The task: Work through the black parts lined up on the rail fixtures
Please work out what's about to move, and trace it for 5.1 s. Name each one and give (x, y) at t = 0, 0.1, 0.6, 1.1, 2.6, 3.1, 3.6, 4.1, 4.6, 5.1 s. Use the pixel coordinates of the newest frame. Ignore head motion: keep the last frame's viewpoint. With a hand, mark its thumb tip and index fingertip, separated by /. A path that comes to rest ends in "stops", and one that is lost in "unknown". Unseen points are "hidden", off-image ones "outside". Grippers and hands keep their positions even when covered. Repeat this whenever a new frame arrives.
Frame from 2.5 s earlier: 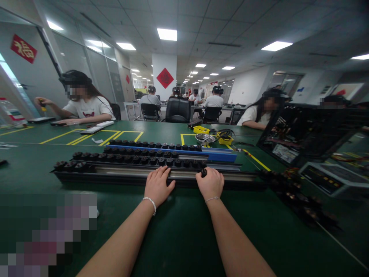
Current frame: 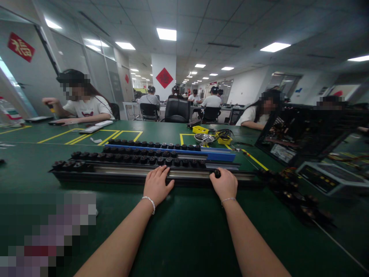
black knobbed slider part: (217, 174) (218, 174) (224, 174) (227, 174) (235, 174) (235, 174) (238, 175) (239, 175) (242, 175) (246, 175)
right hand: (215, 174)/(216, 170) (215, 174)/(217, 170) (221, 174)/(222, 172) (224, 174)/(226, 172) (231, 174)/(236, 170) (232, 175)/(235, 170) (234, 175)/(237, 171) (235, 176)/(238, 171) (238, 176)/(241, 172) (242, 175)/(245, 172)

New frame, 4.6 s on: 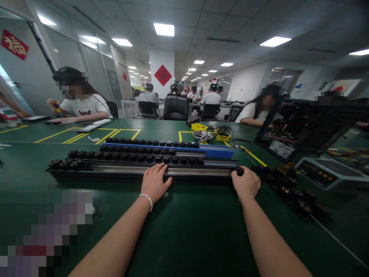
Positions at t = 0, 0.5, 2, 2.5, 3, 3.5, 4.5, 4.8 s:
black knobbed slider part: (240, 172) (244, 171) (252, 173) (254, 173) (256, 174) (257, 173) (267, 172) (277, 173)
right hand: (236, 172)/(239, 168) (240, 171)/(243, 168) (247, 173)/(250, 170) (249, 172)/(253, 169) (251, 172)/(255, 169) (252, 172)/(258, 170) (260, 172)/(267, 171) (270, 173)/(277, 171)

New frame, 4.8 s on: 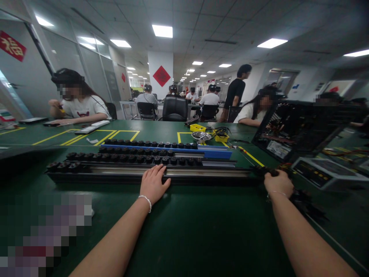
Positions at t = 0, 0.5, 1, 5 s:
black knobbed slider part: (274, 173) (304, 185) (342, 201) hidden
black knobbed slider part: (78, 167) (78, 167) (78, 167) (90, 167)
left hand: (168, 178)/(166, 167) (168, 178)/(166, 167) (170, 177)/(166, 167) (96, 168)/(87, 171)

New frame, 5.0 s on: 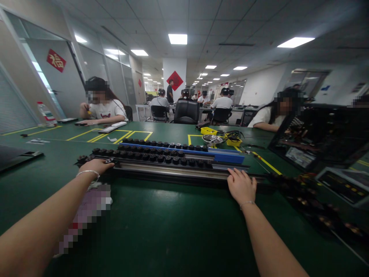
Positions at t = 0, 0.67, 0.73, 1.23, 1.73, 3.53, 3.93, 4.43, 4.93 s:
black knobbed slider part: (110, 162) (113, 162) (113, 162) (116, 162) (117, 162) stops
left hand: (115, 163)/(107, 165) (118, 164)/(110, 165) (118, 164)/(111, 165) (120, 164)/(113, 166) (121, 164)/(113, 165) (123, 165)/(115, 163) stops

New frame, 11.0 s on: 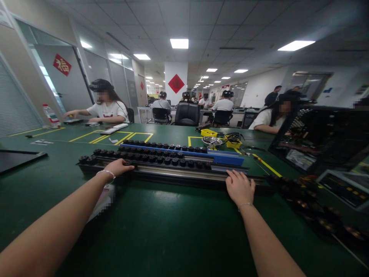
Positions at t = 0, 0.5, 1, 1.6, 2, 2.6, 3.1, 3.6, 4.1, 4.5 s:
black knobbed slider part: (129, 164) (131, 163) (133, 164) (134, 163) (135, 163) (136, 164) (137, 163) (138, 163) stops
left hand: (134, 167)/(126, 167) (135, 166)/(127, 167) (137, 167)/(129, 167) (138, 168)/(130, 167) (139, 167)/(131, 166) (139, 168)/(132, 167) (141, 167)/(133, 166) (141, 167)/(133, 166) (142, 167)/(134, 167) (144, 167)/(136, 167)

